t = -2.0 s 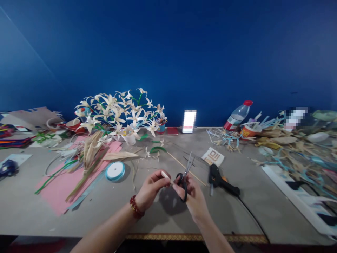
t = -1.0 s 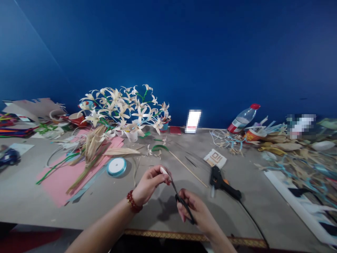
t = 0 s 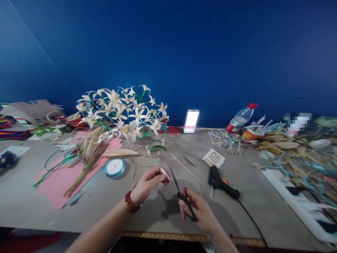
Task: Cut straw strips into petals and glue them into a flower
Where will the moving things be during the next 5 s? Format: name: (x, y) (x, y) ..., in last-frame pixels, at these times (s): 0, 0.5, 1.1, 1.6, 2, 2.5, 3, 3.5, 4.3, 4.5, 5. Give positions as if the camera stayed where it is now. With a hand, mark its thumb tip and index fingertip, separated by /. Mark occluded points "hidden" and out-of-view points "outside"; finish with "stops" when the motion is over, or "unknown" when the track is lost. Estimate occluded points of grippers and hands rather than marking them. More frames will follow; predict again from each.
black-handled scissors: (178, 196) (180, 196) (179, 196) (179, 196) (180, 196) (180, 195) (182, 173) (188, 174) (177, 194) stops
small pale straw strip: (165, 174) (166, 175) (166, 176) (166, 176) (166, 176) (166, 176) (171, 183) (169, 179) (163, 173) stops
left hand: (167, 175)/(168, 180) (170, 178)/(167, 184) (170, 178)/(166, 184) (169, 179)/(166, 185) (169, 180)/(166, 185) (169, 180)/(166, 186) (171, 188)/(168, 196) (169, 176)/(168, 178) (167, 176)/(165, 179) stops

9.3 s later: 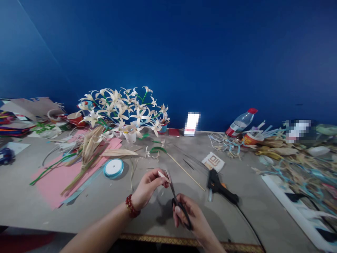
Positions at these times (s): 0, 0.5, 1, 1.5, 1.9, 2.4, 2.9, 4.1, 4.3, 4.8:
black-handled scissors: (175, 199) (175, 197) (174, 197) (172, 194) (171, 191) (183, 195) (182, 194) (187, 195) stops
small pale straw strip: (163, 176) (163, 175) (163, 174) (161, 174) (161, 174) (162, 176) (165, 178) (167, 186) stops
left hand: (166, 178)/(166, 182) (166, 178)/(164, 181) (166, 176)/(164, 181) (163, 175)/(164, 180) (163, 175)/(163, 178) (166, 177)/(163, 179) (170, 181)/(167, 184) (175, 191)/(174, 194) stops
right hand: (174, 205)/(178, 209) (174, 204)/(177, 208) (173, 203)/(173, 206) (170, 199)/(170, 204) (169, 196)/(171, 204) (184, 203)/(191, 205) (178, 202)/(188, 206) (188, 206)/(197, 200) stops

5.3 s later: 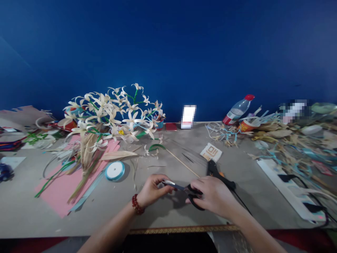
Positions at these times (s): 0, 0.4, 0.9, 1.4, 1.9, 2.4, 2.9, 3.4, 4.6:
small pale straw strip: (168, 183) (169, 183) (167, 180) (167, 177) (168, 173) (168, 175) stops
left hand: (174, 187)/(174, 189) (175, 186)/(173, 189) (172, 184)/(168, 184) (173, 185)/(167, 185) (168, 176)/(166, 179) (168, 176)/(167, 179) (164, 177)/(165, 180) (167, 177)/(168, 182) (165, 177)/(168, 184)
right hand: (188, 199)/(196, 193) (187, 195)/(198, 193) (194, 192)/(193, 189) (170, 181)/(174, 182) (172, 169)/(171, 173) (170, 174)/(170, 176) (171, 176)/(171, 180) (172, 175)/(172, 179) (172, 175)/(173, 178)

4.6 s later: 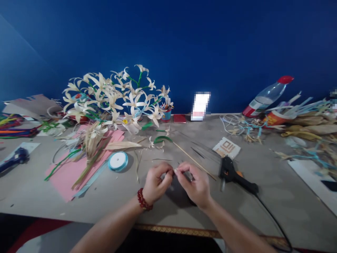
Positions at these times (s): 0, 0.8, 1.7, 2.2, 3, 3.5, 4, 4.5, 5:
right hand: (178, 170)/(179, 173) (176, 172)/(174, 173) (183, 165)/(180, 164) (183, 165)/(180, 166) (184, 166)/(180, 166) (182, 166)/(181, 167) (178, 168)/(178, 171) (176, 171)/(175, 174) (180, 174)/(171, 169)

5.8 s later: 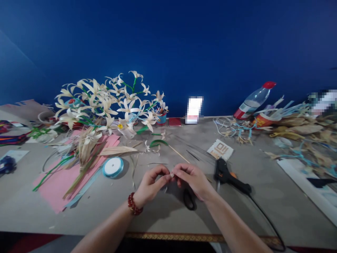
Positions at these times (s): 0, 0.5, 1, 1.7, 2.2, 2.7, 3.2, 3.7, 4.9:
left hand: (170, 175)/(169, 178) (167, 174)/(168, 178) (164, 175)/(166, 177) (167, 176)/(170, 182) (167, 175)/(169, 180) (165, 175)/(168, 180) (165, 175)/(167, 181) (164, 175)/(166, 184) (162, 175)/(164, 183)

